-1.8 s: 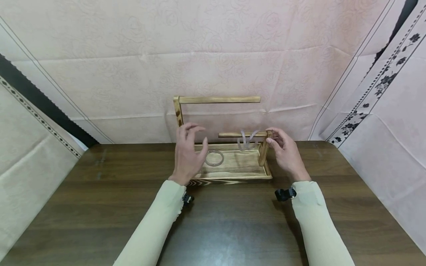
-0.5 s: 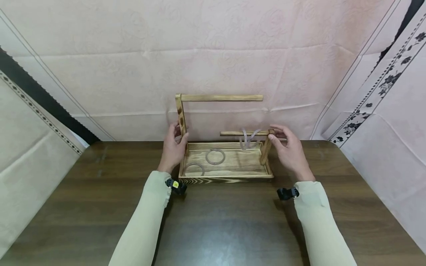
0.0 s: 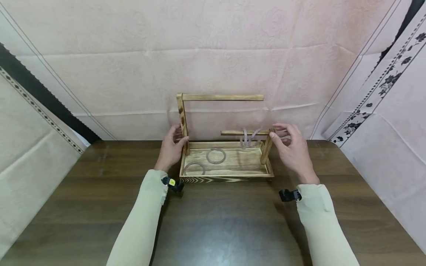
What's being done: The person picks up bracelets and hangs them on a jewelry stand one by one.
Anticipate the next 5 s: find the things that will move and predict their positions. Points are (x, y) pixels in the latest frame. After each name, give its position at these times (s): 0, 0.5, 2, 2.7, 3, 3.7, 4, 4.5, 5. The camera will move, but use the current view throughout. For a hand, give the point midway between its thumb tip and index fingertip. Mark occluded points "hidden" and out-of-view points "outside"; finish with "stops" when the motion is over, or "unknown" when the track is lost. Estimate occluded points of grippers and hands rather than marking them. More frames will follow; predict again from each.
right hand: (270, 129) (259, 136) (215, 151) (202, 158) (201, 157) (204, 155) (205, 156) (206, 158) (207, 161)

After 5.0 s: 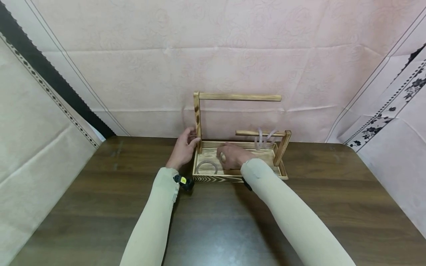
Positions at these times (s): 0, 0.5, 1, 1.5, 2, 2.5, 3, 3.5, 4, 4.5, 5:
pale lilac translucent bangle: (225, 157) (225, 158) (225, 158) (226, 160) (227, 161) (228, 161) (229, 162) (230, 161) (232, 160) (234, 159) (237, 155)
right hand: (219, 161) (219, 165) (221, 165) (221, 164) (223, 162) (223, 162) (222, 163) (223, 163) (224, 163) (226, 161) (229, 157)

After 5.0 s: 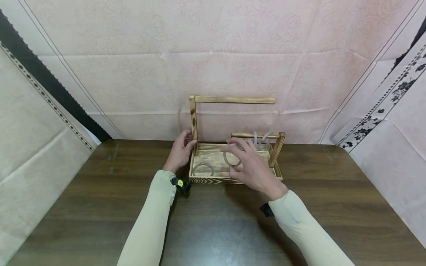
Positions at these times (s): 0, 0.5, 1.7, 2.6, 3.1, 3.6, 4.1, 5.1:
pale lilac translucent bangle: (232, 157) (235, 152) (241, 138) (247, 122) (247, 119) (249, 116) (258, 113) (269, 111)
right hand: (225, 159) (227, 154) (233, 136) (239, 122) (239, 117) (243, 115) (250, 113) (260, 109)

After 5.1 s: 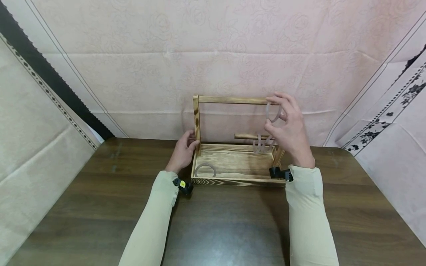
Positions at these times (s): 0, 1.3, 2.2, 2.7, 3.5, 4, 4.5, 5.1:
pale lilac translucent bangle: (274, 112) (272, 108) (263, 108) (259, 108) (250, 108) (246, 107) (239, 107) (232, 107)
right hand: (265, 111) (265, 106) (257, 106) (253, 105) (243, 106) (239, 106) (232, 106) (225, 106)

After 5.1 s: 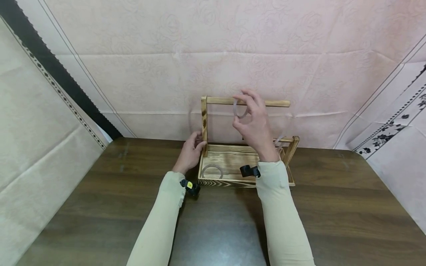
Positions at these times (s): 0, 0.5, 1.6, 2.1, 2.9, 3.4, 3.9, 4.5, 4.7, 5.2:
pale lilac translucent bangle: (240, 108) (236, 108) (224, 110) (220, 108) (224, 107) stops
right hand: (233, 107) (228, 109) (217, 111) (215, 113) (218, 119) (215, 127) (209, 138) (205, 153) (205, 158) (206, 167)

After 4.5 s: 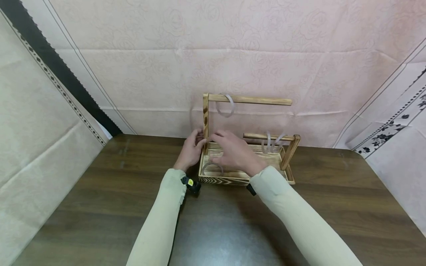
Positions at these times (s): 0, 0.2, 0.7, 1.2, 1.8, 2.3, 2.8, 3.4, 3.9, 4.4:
pale lilac translucent bangle: (213, 170) (213, 170) (213, 170) (212, 167) (212, 166) (213, 166) (214, 165) (215, 164) (217, 163) (220, 162)
right hand: (206, 150) (205, 156) (207, 165) (206, 169) (207, 168) (208, 168) (209, 168) (210, 168) (211, 166) (214, 165)

